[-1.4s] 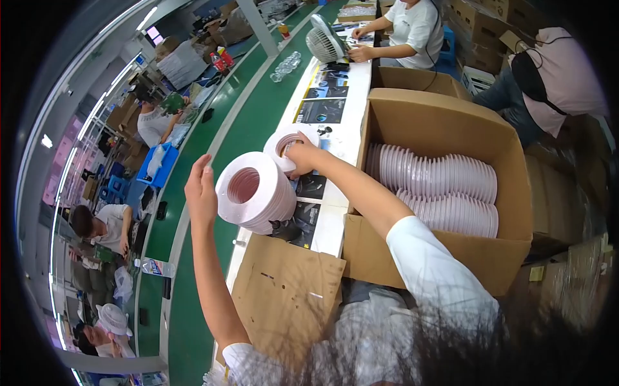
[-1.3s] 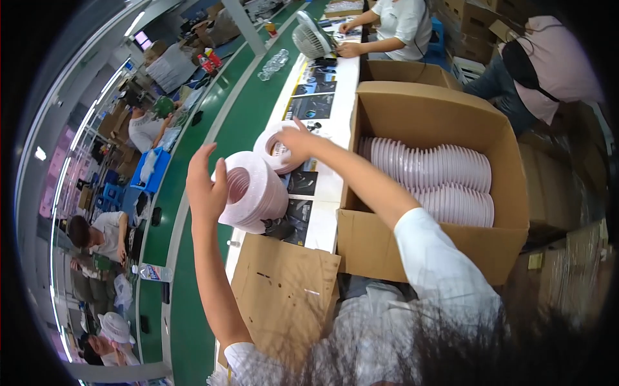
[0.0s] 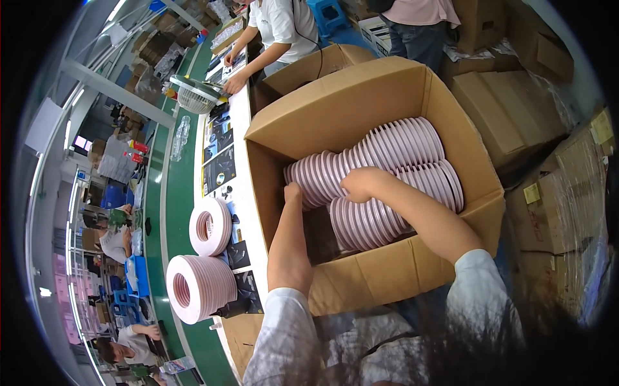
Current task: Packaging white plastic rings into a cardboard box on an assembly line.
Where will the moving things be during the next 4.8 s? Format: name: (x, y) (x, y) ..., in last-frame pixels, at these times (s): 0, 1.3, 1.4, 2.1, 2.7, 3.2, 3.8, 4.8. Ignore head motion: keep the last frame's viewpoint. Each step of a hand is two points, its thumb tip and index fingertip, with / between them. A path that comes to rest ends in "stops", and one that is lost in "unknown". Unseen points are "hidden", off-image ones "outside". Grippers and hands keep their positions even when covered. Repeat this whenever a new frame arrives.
white plastic ring: hidden hidden hidden (324, 145) (340, 151) (320, 151) (315, 164) (341, 134)
white plastic ring: hidden hidden hidden (334, 150) (368, 143) (359, 93) (339, 111) (373, 166)
left hand: (295, 183)/(296, 187) (299, 178)/(294, 182) (305, 179)/(299, 179) (332, 141)/(328, 138) (329, 141)/(334, 140) (328, 159)/(320, 160) (315, 167)/(306, 166) (341, 152)/(334, 152)
right hand: (351, 198)/(350, 190) (358, 196)/(355, 187) (364, 195)/(360, 186) (329, 171)/(327, 157) (358, 137)/(362, 141) (354, 140)/(355, 131) (344, 143)/(348, 137) (370, 173)/(376, 169)

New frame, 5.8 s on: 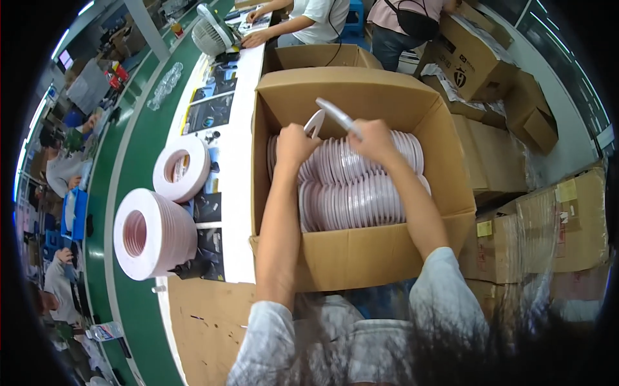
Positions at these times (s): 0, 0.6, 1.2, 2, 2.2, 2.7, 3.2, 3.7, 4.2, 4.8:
white plastic ring: (313, 125) (313, 114) (321, 90) (337, 117) (338, 117) (187, 124) (176, 165) hidden hidden hidden
white plastic ring: (339, 118) (347, 107) (364, 144) (338, 114) (336, 114) (184, 122) (175, 163) stops
left hand: (314, 139)/(306, 137) (314, 132)/(304, 133) (335, 123)/(327, 119) (318, 102)/(328, 108) (319, 100)/(328, 107) (328, 117)/(316, 108) (336, 132)/(329, 131) (339, 142)/(331, 135) (332, 146)/(330, 146) (329, 153)/(326, 153)
right hand: (353, 134)/(357, 133) (366, 117)/(373, 116) (357, 144)/(364, 145) (352, 115)/(375, 86) (352, 156)/(341, 128) (211, 156)/(205, 132) (204, 188)/(194, 169) (207, 193)/(193, 176) (423, 176)/(425, 175) (424, 191)/(426, 187)

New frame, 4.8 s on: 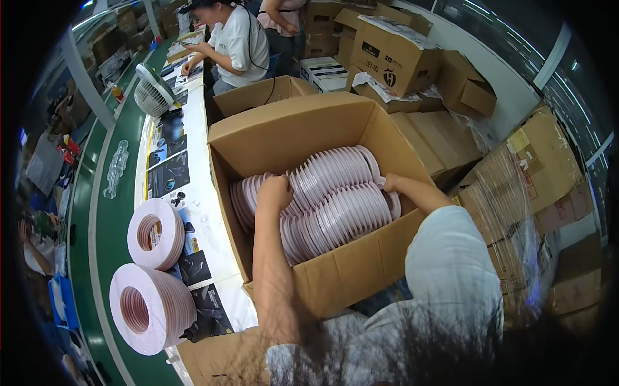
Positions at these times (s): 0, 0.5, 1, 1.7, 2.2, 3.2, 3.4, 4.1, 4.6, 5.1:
white plastic ring: (390, 200) (371, 155) (306, 163) (298, 156) (287, 161) (290, 133) (295, 149) (294, 148) (318, 146) (144, 216)
white plastic ring: (395, 200) (378, 154) (305, 161) (371, 99) (314, 131) (329, 165) (327, 166) (301, 145) (313, 148) (117, 246)
left hand: (287, 187)/(285, 188) (328, 180)/(323, 164) (333, 165)/(322, 163) (309, 166)/(300, 168) (290, 174)/(280, 173) (301, 160)/(294, 154) (303, 163)/(296, 157) (258, 148)/(275, 148) (277, 135)/(294, 136) (308, 161)/(300, 149)
right hand: (385, 192)/(385, 188) (370, 142)/(367, 127) (323, 138)/(319, 137) (374, 103)/(370, 106) (321, 149)/(327, 145) (321, 171)/(322, 168) (320, 172)/(321, 170) (316, 141)/(314, 129) (334, 175)/(329, 155) (180, 235)/(167, 212)

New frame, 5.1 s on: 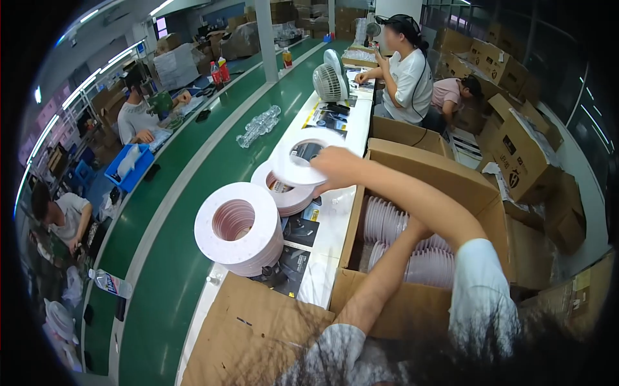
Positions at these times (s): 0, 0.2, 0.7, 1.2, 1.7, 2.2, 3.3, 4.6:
white plastic ring: (307, 155) (306, 162) (292, 174) (302, 172) stops
white plastic ring: hidden hidden hidden hidden (479, 253) (472, 252) (426, 198) (402, 206)
white plastic ring: hidden hidden hidden hidden (482, 254) (475, 253) (442, 204) (463, 182)
left hand: (440, 213)/(439, 201) (446, 217)/(447, 204) (442, 218)/(443, 206) (427, 228)/(426, 226) (440, 237)/(438, 236) (434, 238)/(431, 236) (426, 212)/(418, 210) (417, 204)/(407, 206)
right hand: (325, 194)/(326, 171) (314, 198)/(312, 175) (310, 208)/(305, 186) (450, 192)/(450, 186) (476, 247)/(477, 250) (478, 236)/(476, 240) (455, 214)/(460, 208) (448, 216)/(452, 213)

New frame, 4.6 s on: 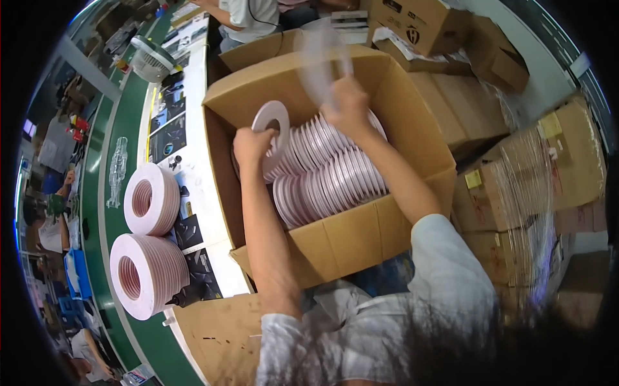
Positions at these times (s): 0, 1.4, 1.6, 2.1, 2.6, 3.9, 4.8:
white plastic ring: (270, 135) (265, 101) (290, 101) (299, 112) (161, 132) hidden hidden
white plastic ring: (325, 66) (335, 94) (310, 91) (296, 110) (149, 136) (137, 195) (137, 195)
left hand: (285, 122)/(276, 130) (265, 101)/(267, 108) (244, 104)/(275, 97) (271, 98)/(292, 101) (267, 107)/(281, 95) (268, 111)/(286, 107) (285, 104)/(301, 111)
right hand: (326, 116)/(328, 110) (336, 95)/(334, 98) (332, 90)/(325, 87) (329, 153)/(314, 108) (191, 156)/(184, 131) (378, 97)/(379, 97) (393, 92)/(391, 101)

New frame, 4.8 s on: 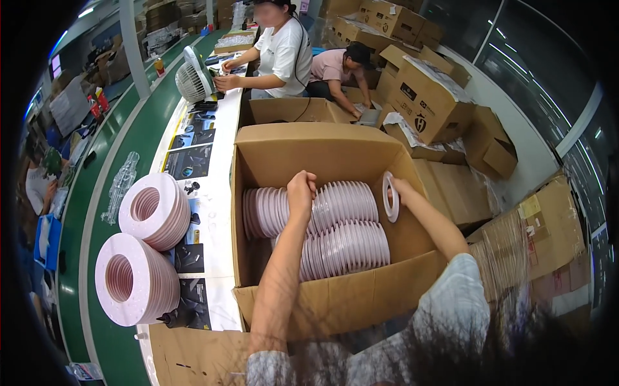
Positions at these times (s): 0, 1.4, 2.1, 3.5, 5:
white plastic ring: (389, 197) (309, 185) (307, 182) (323, 157) (305, 171)
white plastic ring: (392, 196) (341, 171) (361, 151) (343, 199) (347, 164)
left hand: (304, 169)/(317, 179) (309, 193)/(299, 192) (309, 190)/(298, 190) (327, 187)/(320, 184) (309, 185)/(294, 188)
right hand: (391, 175)/(387, 183) (354, 188)/(357, 186) (357, 184)/(360, 182) (338, 206)/(342, 205) (352, 187)/(354, 185)

